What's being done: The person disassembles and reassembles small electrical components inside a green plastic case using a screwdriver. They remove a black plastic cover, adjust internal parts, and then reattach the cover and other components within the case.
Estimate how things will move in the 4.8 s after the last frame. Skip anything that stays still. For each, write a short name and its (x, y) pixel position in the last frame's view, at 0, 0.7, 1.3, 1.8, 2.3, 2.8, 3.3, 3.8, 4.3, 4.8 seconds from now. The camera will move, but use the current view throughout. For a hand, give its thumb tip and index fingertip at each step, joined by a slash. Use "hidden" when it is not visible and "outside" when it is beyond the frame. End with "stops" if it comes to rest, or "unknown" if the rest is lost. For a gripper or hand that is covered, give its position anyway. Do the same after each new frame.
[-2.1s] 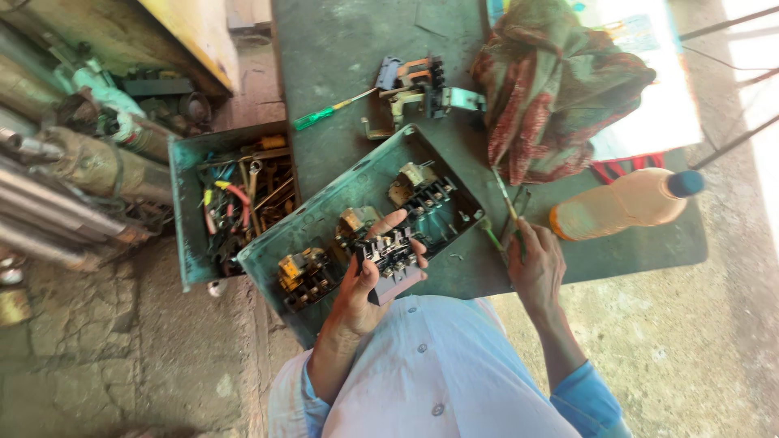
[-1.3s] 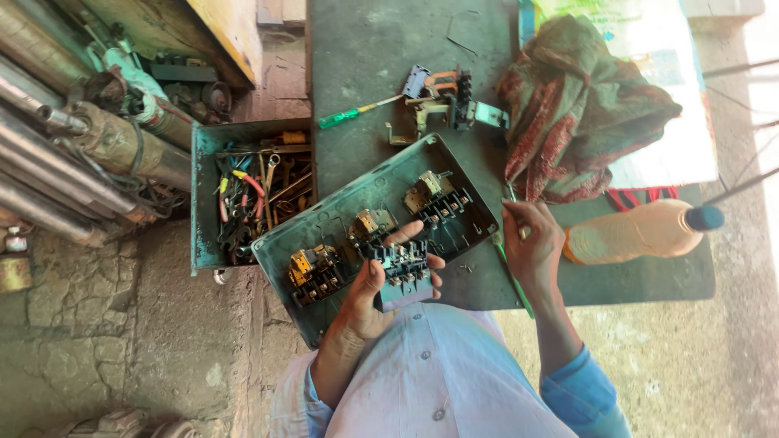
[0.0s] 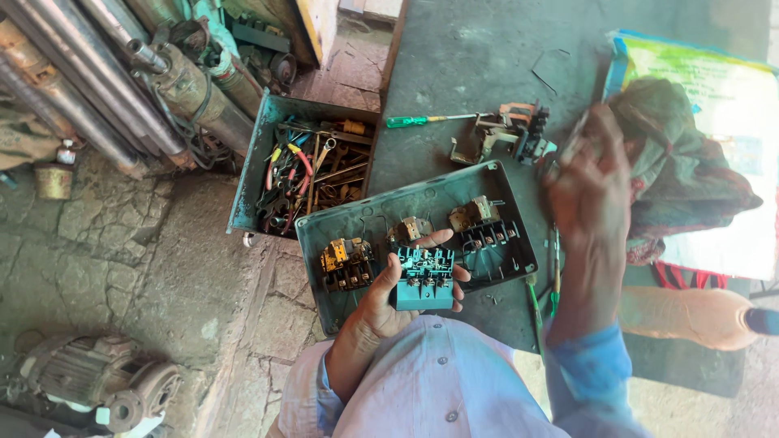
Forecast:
black contactor block: (425, 277) (458, 305) (459, 308) (459, 310) (461, 317) (462, 320) (462, 318) (467, 319) (477, 303) (476, 304)
flat black plastic cover: hidden (542, 311) (517, 299) (494, 305) (475, 311) (473, 315) (470, 312) (475, 320) (480, 316) (481, 316)
left hand: (387, 255)/(445, 231) (424, 272)/(488, 266) (426, 273)/(492, 272) (426, 271)/(492, 275) (431, 280)/(495, 278) (434, 284)/(495, 280) (432, 283)/(492, 277) (457, 318)/(491, 274) (473, 304)/(477, 283) (476, 307)/(477, 282)
right hand: (564, 155)/(591, 111) (550, 320)/(569, 284) (534, 313)/(541, 300) (518, 315)/(516, 305) (499, 316)/(495, 304) (497, 314)/(490, 305) (492, 315)/(489, 292) (482, 324)/(490, 294) (491, 319)/(504, 285) (493, 319)/(503, 302)

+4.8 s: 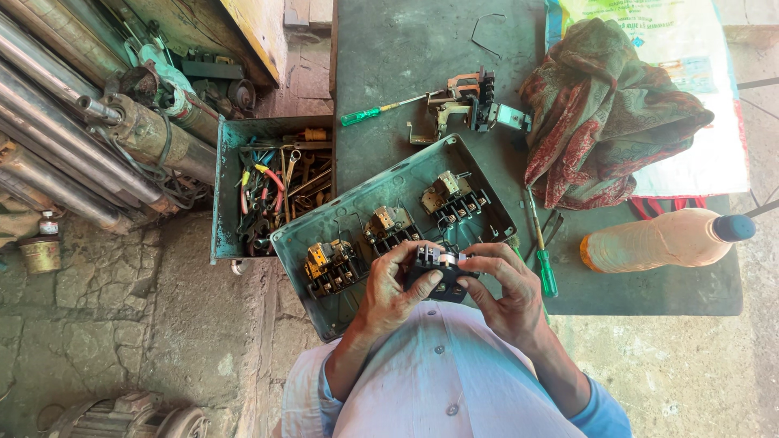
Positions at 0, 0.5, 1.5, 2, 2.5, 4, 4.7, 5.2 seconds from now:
flat black plastic cover: (443, 281) (442, 280) (441, 281) (441, 285) (436, 264) (439, 263) (438, 259) (437, 252)
small metal screw: hidden hidden hidden hidden (485, 271) (471, 267) (472, 263) (469, 258)
left hand: (441, 275)/(438, 251) (441, 273)/(439, 251) (443, 273)/(439, 252) (443, 275)/(441, 256) (430, 263)/(430, 248) (437, 264)/(432, 244) (436, 260)/(431, 241) (432, 252)/(430, 240)
right hand: (459, 284)/(464, 264) (458, 283)/(462, 254) (461, 284)/(458, 249) (463, 284)/(469, 263) (493, 279)/(493, 268) (474, 273)/(473, 272) (480, 264)/(474, 264) (476, 265)/(473, 261)

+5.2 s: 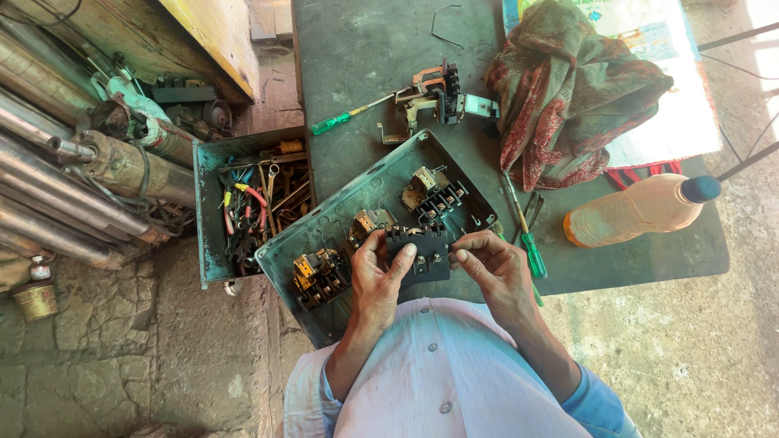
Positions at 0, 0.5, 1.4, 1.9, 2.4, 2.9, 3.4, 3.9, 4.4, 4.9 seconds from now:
flat black plastic cover: (419, 247) (422, 253) (415, 248) (423, 253) (424, 252) (428, 253) (423, 250) (427, 256) (424, 269) (426, 269)
small metal screw: (464, 259) (464, 259) (464, 259) (464, 259) (464, 259) (464, 259) (464, 259) (475, 255) (427, 274) (423, 273)
left hand: (413, 247)/(410, 236) (421, 253)/(409, 236) (415, 248)/(406, 231) (421, 252)/(411, 234) (423, 254)/(413, 236) (424, 252)/(417, 234) (420, 251)/(414, 233) (426, 256)/(417, 234) (444, 273)/(424, 226) (437, 275)/(425, 228)
right hand: (458, 255)/(455, 251) (448, 255)/(453, 250) (471, 258)/(474, 251) (454, 257)/(458, 253) (453, 257)/(458, 255) (461, 256)/(464, 245) (477, 268)/(474, 259) (475, 260)/(478, 257) (431, 282)/(435, 273) (426, 282)/(429, 273)

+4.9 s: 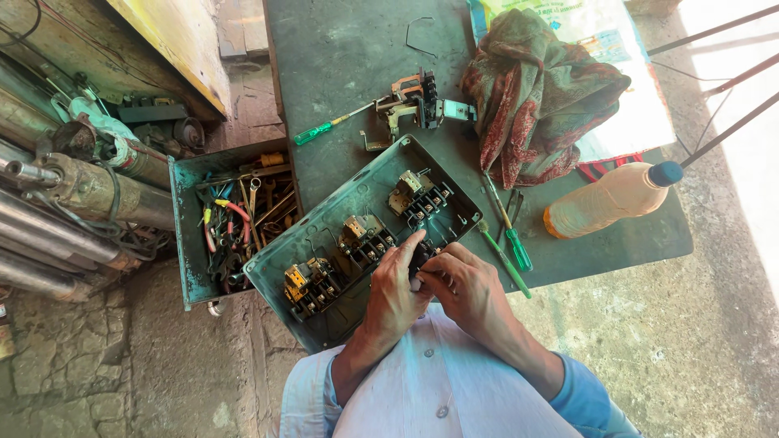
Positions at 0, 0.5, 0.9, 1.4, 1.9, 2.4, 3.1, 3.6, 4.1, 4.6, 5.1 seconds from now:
black contactor block: (420, 259) (421, 259) (422, 260) (423, 259) (414, 256) (416, 256) (404, 256) stops
flat black plastic cover: (421, 267) (422, 267) (423, 266) (426, 261) (417, 261) (417, 262) (411, 262) (412, 260) (412, 261) (412, 260) (405, 259)
large green-handled screwdriver: (508, 223) (508, 223) (508, 223) (504, 227) (520, 229) (485, 308) (462, 297) stops
small metal screw: (419, 271) (417, 270) hidden hidden hidden hidden (399, 265) stops
left hand: (431, 273)/(418, 228) (434, 274)/(418, 228) (435, 269)/(418, 229) (432, 264)/(416, 232) (422, 257)/(412, 224) (426, 256)/(410, 227) (419, 258)/(393, 226) (420, 257)/(393, 224) (420, 258)/(394, 225) (419, 257)/(393, 225) (414, 254)/(393, 224)
right hand: (422, 280)/(425, 271) (421, 275)/(427, 266) (449, 260)/(457, 254) (505, 246)/(515, 234) (522, 274)/(527, 255) (507, 345)/(502, 320) (486, 326)/(483, 299) (492, 323)/(483, 297) (492, 326)/(481, 297) (488, 323)/(481, 298) (485, 325)/(491, 301)

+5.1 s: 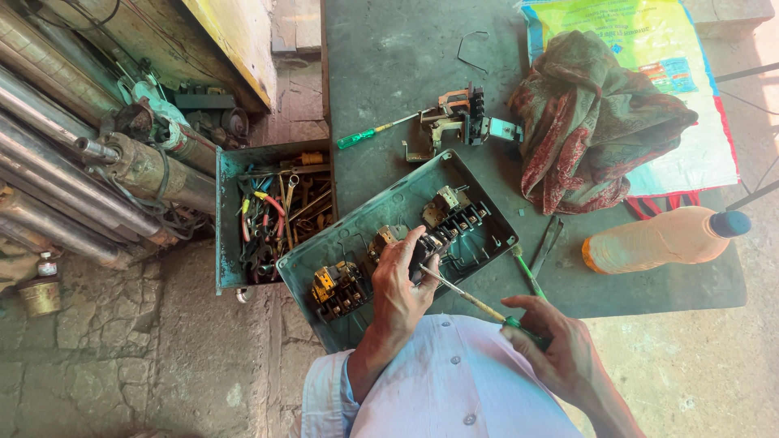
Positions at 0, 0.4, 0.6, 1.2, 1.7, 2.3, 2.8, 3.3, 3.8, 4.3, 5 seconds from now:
flat black plastic cover: (428, 260) (428, 262) (428, 261) (429, 260) (428, 258) (428, 257) (428, 257) (427, 255) (428, 255) (427, 253) (420, 246)
large green-handled screwdriver: (483, 307) (484, 306) (482, 305) (483, 304) (484, 303) (484, 304) (483, 304) (484, 303) (484, 302) (483, 301) (515, 285)
left hand: (438, 256)/(420, 225) (439, 257)/(421, 225) (437, 257)/(421, 225) (437, 255)/(420, 224) (438, 254)/(421, 222) (439, 251)/(422, 221) (438, 252)/(420, 221) (438, 251)/(420, 220) (438, 248)/(420, 219) (436, 247)/(418, 218) (419, 244)/(401, 223)
right hand: (503, 333)/(511, 310) (501, 334)/(511, 311) (500, 334)/(509, 311) (498, 328)/(505, 310) (504, 327)/(506, 312) (503, 327)/(509, 316) (503, 328)/(503, 305) (500, 331)/(497, 301) (505, 334)/(498, 306) (500, 336)/(496, 306) (527, 317)/(525, 289)

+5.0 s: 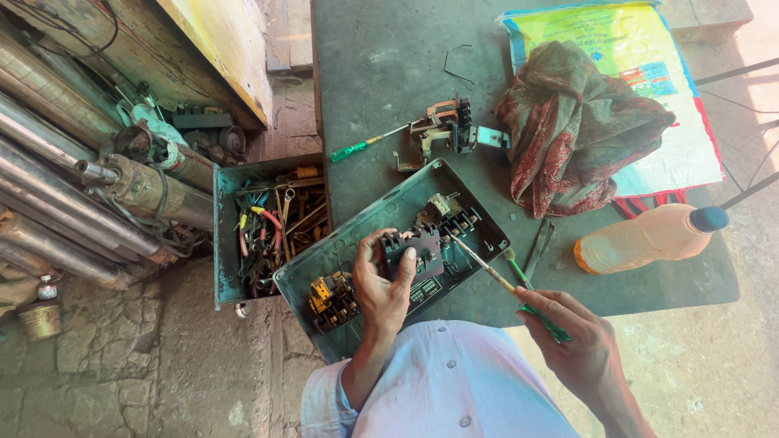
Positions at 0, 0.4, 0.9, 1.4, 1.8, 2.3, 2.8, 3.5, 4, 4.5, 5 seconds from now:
large green-handled screwdriver: (509, 287) (502, 291) (498, 294) (496, 294) (494, 293) stops
right hand: (522, 318)/(518, 290) (515, 319)/(511, 293) (512, 322)/(507, 294) (509, 323)/(506, 294) (508, 319)/(505, 294) (501, 322)/(512, 305) (508, 316)/(519, 299) (504, 316)/(510, 300) (507, 309)/(511, 304) (499, 317)/(509, 298) (501, 316)/(500, 294)

